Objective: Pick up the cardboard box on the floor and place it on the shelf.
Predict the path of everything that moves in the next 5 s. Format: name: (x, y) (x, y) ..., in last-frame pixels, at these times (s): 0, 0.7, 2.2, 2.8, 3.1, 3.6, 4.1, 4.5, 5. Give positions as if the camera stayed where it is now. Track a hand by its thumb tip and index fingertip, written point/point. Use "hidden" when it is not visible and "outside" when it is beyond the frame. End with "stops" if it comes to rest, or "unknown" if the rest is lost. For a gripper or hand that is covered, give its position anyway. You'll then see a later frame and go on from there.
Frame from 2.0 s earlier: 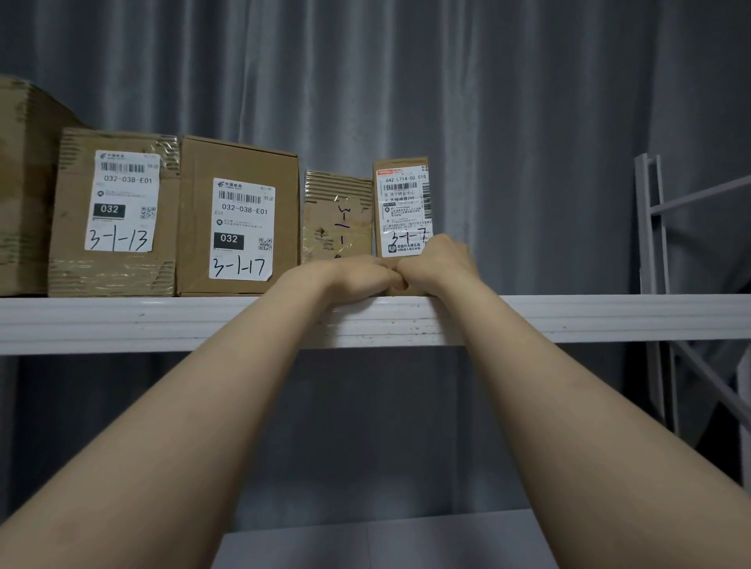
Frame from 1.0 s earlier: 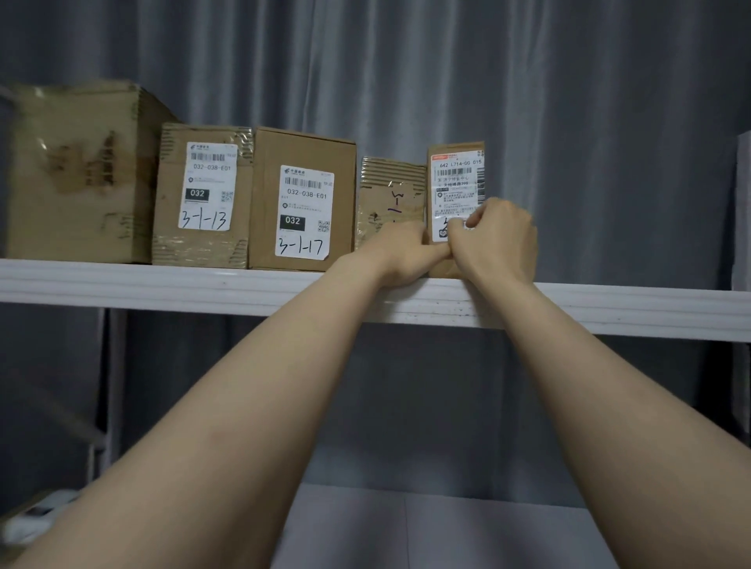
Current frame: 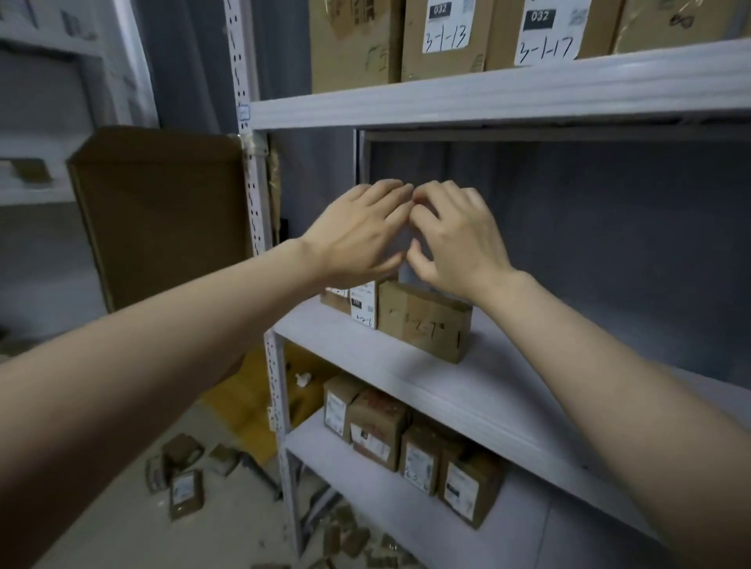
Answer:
left hand: (410, 245)/(407, 201) (209, 470)/(230, 422) outside outside outside outside outside outside outside
right hand: (419, 242)/(423, 225) (245, 466)/(250, 441) outside outside outside outside outside outside outside

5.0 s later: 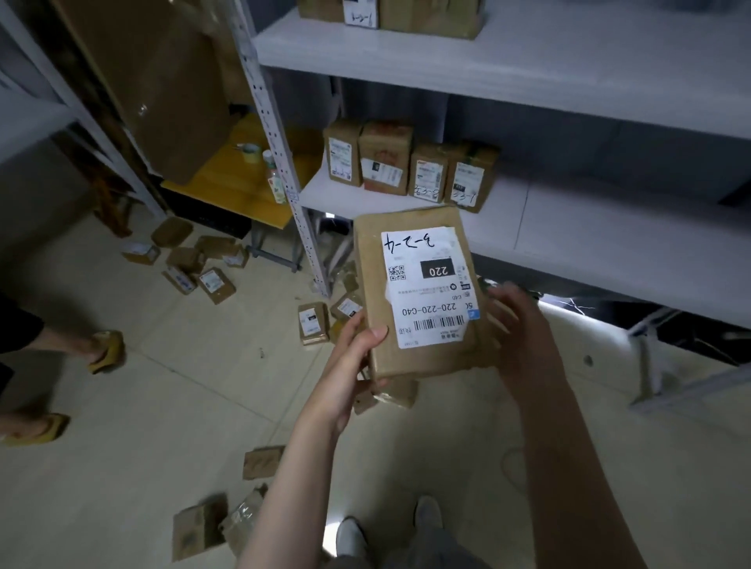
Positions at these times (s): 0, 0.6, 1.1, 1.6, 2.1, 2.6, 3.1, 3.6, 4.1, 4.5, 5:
cardboard box labeled 3-2-4: (422, 293) (605, 228) (692, 162) (602, 97) (512, 81) (535, 60) outside outside outside outside outside
left hand: (385, 328)/(376, 311) (567, 236)/(511, 245) (674, 218)/(564, 199) (585, 153)/(516, 153) (541, 165)/(430, 96) (521, 186)/(457, 64) (486, 78)/outside (507, 50)/outside (529, 35)/outside (519, 19)/outside outside
right hand: (492, 281)/(486, 302) (626, 241)/(690, 199) (618, 255)/outside (572, 201)/(669, 112) (523, 185)/(584, 113) (515, 136)/(636, 55) (505, 51)/outside (541, 12)/outside outside outside outside

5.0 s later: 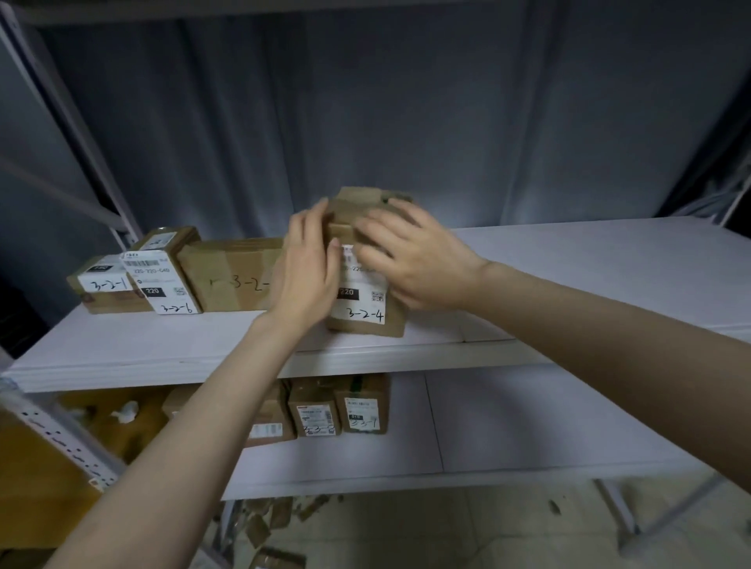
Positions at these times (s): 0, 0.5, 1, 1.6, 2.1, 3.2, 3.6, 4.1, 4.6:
cardboard box labeled 3-2-4: (368, 263) (362, 263) (353, 252) (348, 244) (350, 244) (349, 253) stops
left hand: (332, 236)/(324, 198) (350, 250)/(336, 224) (331, 260)/(329, 217) (331, 238)/(332, 206) (326, 235)/(332, 208) (333, 357)/(316, 358) (252, 486)/(242, 480) outside outside
right hand: (391, 266)/(370, 241) (392, 244)/(402, 227) (377, 224)/(384, 210) (374, 218)/(384, 204) (381, 220)/(388, 201) (382, 368)/(376, 332) (354, 494)/(346, 471) outside outside

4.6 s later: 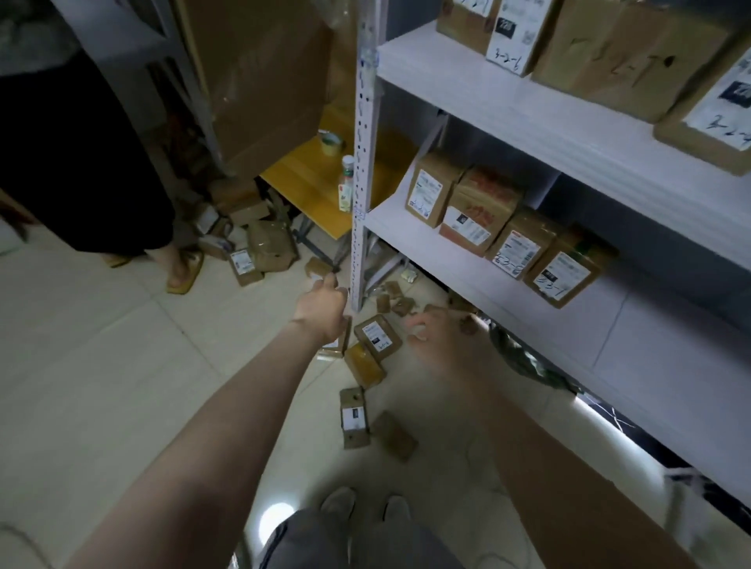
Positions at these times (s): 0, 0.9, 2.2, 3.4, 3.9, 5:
yellow-taped cardboard box labeled 3-2-5: (365, 365) (365, 365) (372, 346) (458, 251) (436, 227) (395, 273)
left hand: (342, 316)/(340, 299) (367, 344)/(354, 326) (337, 356)/(328, 347) (371, 220)/(372, 227) (363, 149)/(407, 194) (310, 207)/(357, 225)
right hand: (410, 335)/(406, 326) (391, 347)/(398, 330) (365, 362)/(385, 360) (436, 301)/(479, 281) (453, 281)/(517, 243) (475, 280)/(481, 279)

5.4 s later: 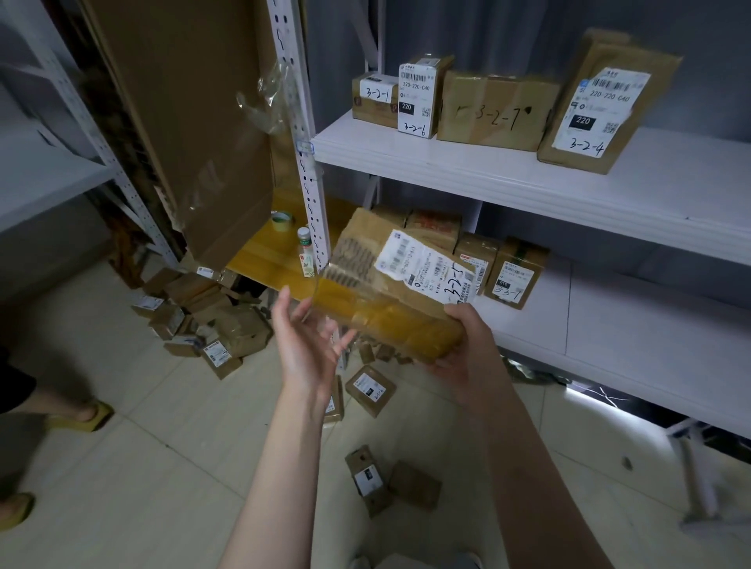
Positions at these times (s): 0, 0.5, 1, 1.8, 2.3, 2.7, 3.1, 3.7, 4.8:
yellow-taped cardboard box labeled 3-2-5: (399, 285) (388, 277) (401, 290) (568, 192) outside outside (750, 137) (720, 121) (706, 116)
left hand: (294, 279)/(323, 291) (379, 299)/(357, 294) (371, 292)/(354, 284) (495, 218)/(499, 225) (666, 161)/(688, 171) (659, 154)/(658, 171) (652, 151)/(658, 156) (634, 173)/(636, 171) (617, 178)/(625, 177)
right hand: (435, 307)/(429, 304) (447, 301)/(439, 310) (446, 319)/(445, 304) (570, 260)/(593, 255) outside outside (707, 197)/outside (698, 172)/(721, 156) (697, 174)/(697, 172)

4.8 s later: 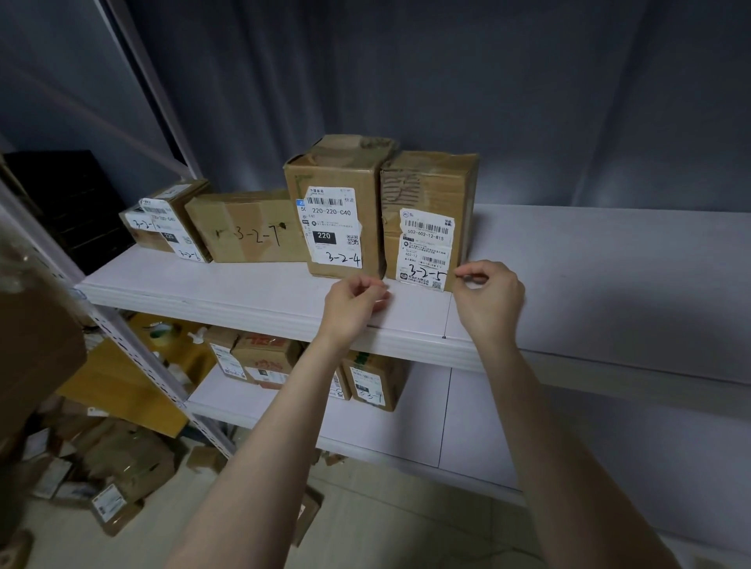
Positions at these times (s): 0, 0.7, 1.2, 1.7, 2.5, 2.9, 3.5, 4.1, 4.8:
left hand: (380, 290)/(385, 288) (382, 289)/(388, 288) (380, 288)/(386, 289) (324, 316)/(334, 314) outside unknown
right hand: (455, 276)/(453, 274) (451, 279)/(451, 271) (450, 280)/(454, 277) (341, 338)/(348, 341) outside unknown

